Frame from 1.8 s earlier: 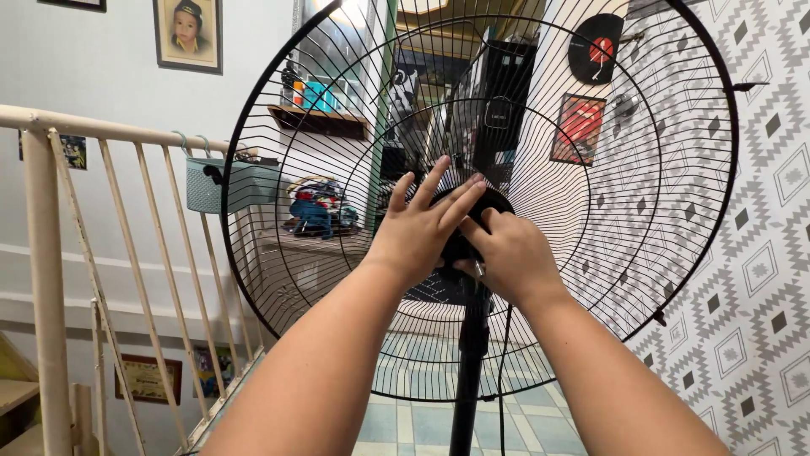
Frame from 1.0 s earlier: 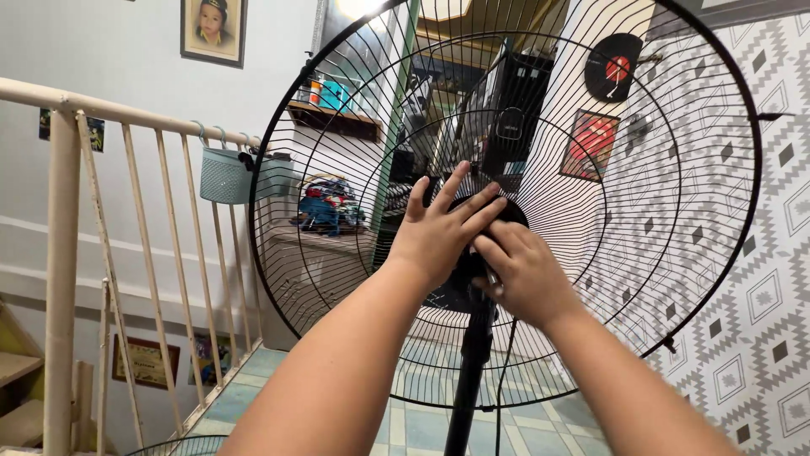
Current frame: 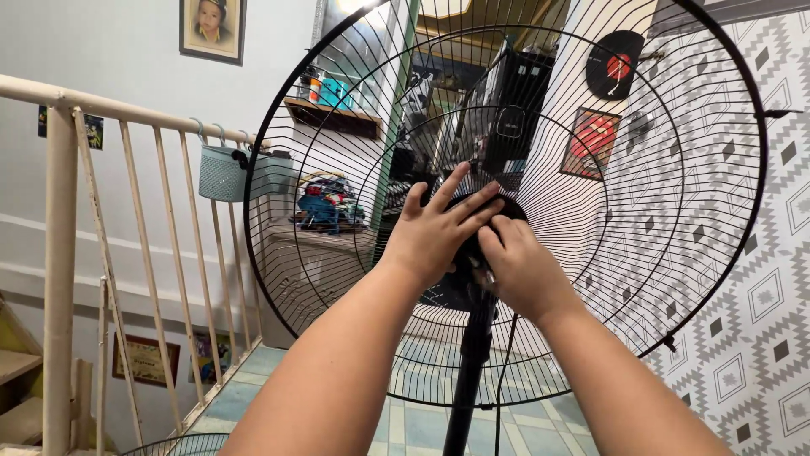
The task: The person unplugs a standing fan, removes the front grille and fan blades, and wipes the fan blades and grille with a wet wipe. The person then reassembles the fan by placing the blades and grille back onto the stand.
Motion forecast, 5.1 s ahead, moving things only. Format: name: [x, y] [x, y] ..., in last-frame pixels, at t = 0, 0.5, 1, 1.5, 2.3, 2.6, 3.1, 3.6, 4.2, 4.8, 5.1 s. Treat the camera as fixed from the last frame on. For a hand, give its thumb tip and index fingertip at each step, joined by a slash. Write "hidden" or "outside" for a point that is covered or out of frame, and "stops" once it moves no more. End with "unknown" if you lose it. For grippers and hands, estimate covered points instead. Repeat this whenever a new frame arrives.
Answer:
black wire rear fan grille: [494, 218] [495, 222] [497, 226] [496, 220] [498, 260] [488, 267] [515, 276] [537, 401] outside outside outside
black plastic lock nut: [480, 260] [491, 264] [490, 274] [491, 264] [529, 286] [552, 277] [641, 252] [744, 341] outside outside outside
left hand: [443, 263]/[499, 205] [455, 261]/[497, 215] [449, 272]/[487, 236] [424, 252]/[466, 206] [348, 74]/[363, 6] [352, 57]/[347, 66] outside outside unknown
right hand: [487, 274]/[480, 235] [482, 289]/[497, 244] [482, 296]/[499, 251] [490, 290]/[499, 242] [534, 316]/[539, 258] [549, 304]/[563, 249] [634, 284]/[660, 220] [744, 391]/[754, 284] outside/[524, 442] outside outside

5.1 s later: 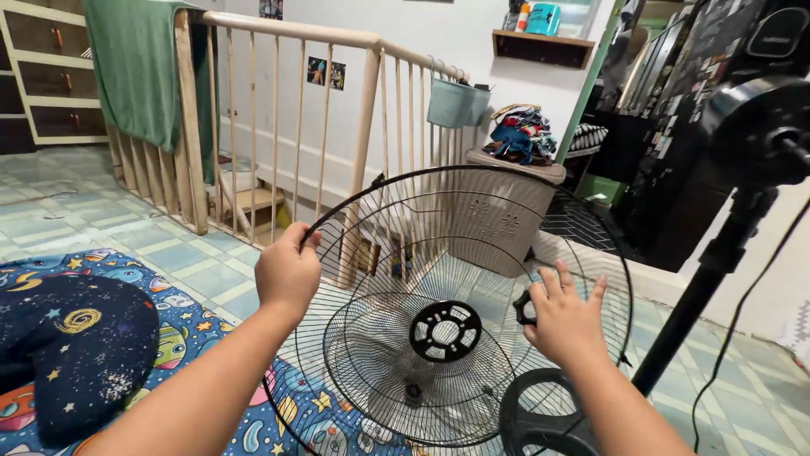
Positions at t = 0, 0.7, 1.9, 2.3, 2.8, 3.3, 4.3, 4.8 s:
black wire rear fan grille: [447, 328] [423, 329] [462, 366] outside stops
black plastic lock nut: [528, 308] [494, 372] [516, 425] [541, 445] outside outside outside outside
left hand: [315, 232]/[312, 238] [291, 299]/[286, 305] [310, 379]/[296, 362] [389, 399]/[383, 368] outside/[525, 441] outside/[531, 442] outside outside
right hand: [528, 331]/[537, 290] [495, 389]/[499, 355] [510, 443]/[520, 413] outside/[539, 426] outside/[544, 432] outside outside outside

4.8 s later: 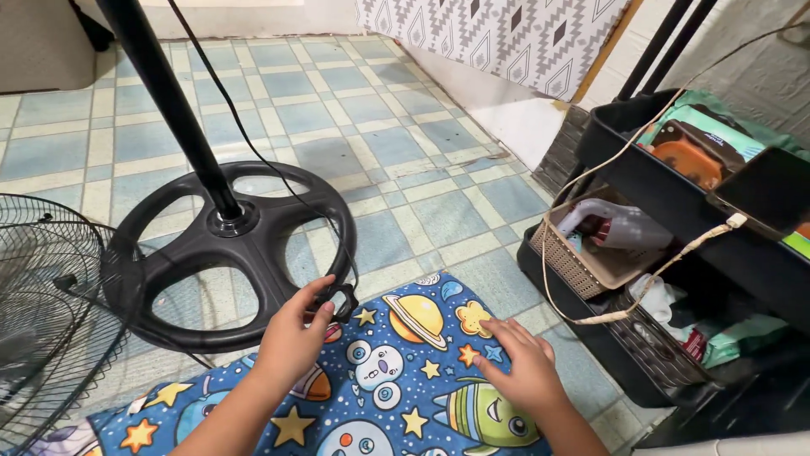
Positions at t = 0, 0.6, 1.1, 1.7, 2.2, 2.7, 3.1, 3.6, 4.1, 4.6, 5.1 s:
black plastic lock nut: [338, 301] [324, 290] [305, 258] [363, 201] [391, 161] [424, 166] [513, 189] [537, 186] [540, 182] [496, 173] [248, 148]
teal wet wipes pack with orange lid: [797, 234] [797, 234] [797, 234] [797, 234] [797, 234] [797, 234] [797, 234] [800, 235] outside outside [439, 163]
left hand: [333, 306]/[331, 276] [319, 295]/[316, 271] [301, 260]/[300, 233] [359, 200]/[362, 173] [384, 159]/[388, 133] [423, 161]/[430, 136] [511, 182]/[520, 160] [538, 181]/[548, 161] [536, 173]/[557, 156] [479, 163]/[519, 156] [332, 233]/[279, 150]
right hand: [477, 362]/[483, 322] [478, 340]/[486, 302] [499, 308]/[505, 270] [575, 306]/[580, 264] [618, 298]/[626, 260] [726, 279]/[738, 252] outside outside outside outside [527, 112]/[491, 97]

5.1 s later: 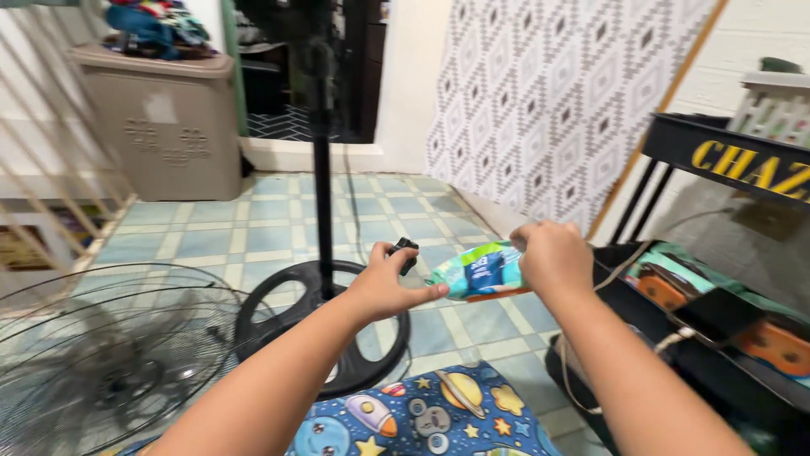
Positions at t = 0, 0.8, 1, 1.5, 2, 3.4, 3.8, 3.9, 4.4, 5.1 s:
teal wet wipes pack with orange lid: [483, 272] [338, 316] [341, 308] [343, 322] [328, 340] [321, 368] [325, 373] [320, 370] [288, 371] [289, 378]
left hand: [441, 295]/[410, 256] [312, 333]/[289, 322] [311, 328]/[291, 330] [318, 356]/[300, 366] [301, 370]/[282, 382] [293, 380]/[297, 399] [302, 389]/[297, 402] [301, 389]/[295, 404] [277, 392]/[277, 423] [262, 400]/[272, 418]
right hand: [532, 250]/[515, 242] [367, 309]/[387, 294] [338, 335]/[361, 321] [326, 348]/[351, 350] [324, 361]/[325, 363] [328, 365]/[322, 366] [323, 376]/[331, 374] [317, 376]/[326, 372] [297, 376]/[306, 374] [378, 314]/[372, 309]

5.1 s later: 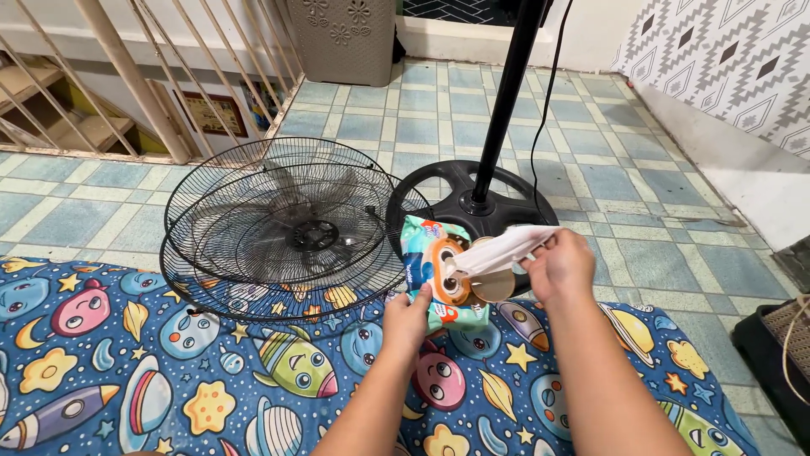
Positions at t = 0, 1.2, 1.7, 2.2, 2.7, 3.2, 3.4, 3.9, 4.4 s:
black plastic lock nut: hidden hidden hidden hidden hidden [623, 227] [681, 210] [727, 214] outside
teal wet wipes pack with orange lid: [440, 271] [451, 265] [470, 263] [484, 261] [588, 246] [783, 276] outside outside outside
white wet wipe: [504, 250] [497, 325] [507, 342] [521, 338] [600, 335] outside outside outside outside
left hand: [427, 285]/[433, 303] [443, 281]/[447, 290] [453, 280]/[462, 289] [465, 280]/[474, 281] [533, 276]/[529, 282] [646, 236]/[633, 242] [707, 220]/[684, 227] [765, 222]/[734, 230] outside
right hand: [557, 232]/[548, 224] [480, 258]/[490, 231] [490, 261]/[484, 269] [500, 263]/[503, 264] [603, 276]/[605, 261] [800, 312]/outside outside outside outside

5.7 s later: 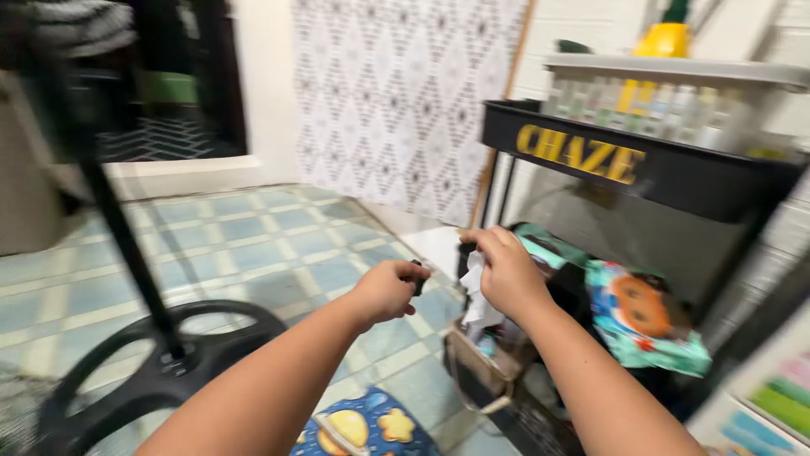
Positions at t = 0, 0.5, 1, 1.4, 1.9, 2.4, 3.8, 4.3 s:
black plastic lock nut: [416, 276] [181, 344] outside outside hidden hidden hidden outside
white wet wipe: [478, 294] [236, 366] outside outside outside outside outside outside
left hand: [410, 285]/[427, 278] [182, 342]/[179, 330] outside/[58, 442] outside outside outside outside outside
right hand: [489, 260]/[466, 237] [251, 292]/[244, 286] outside/[60, 420] outside outside outside outside outside/[79, 429]

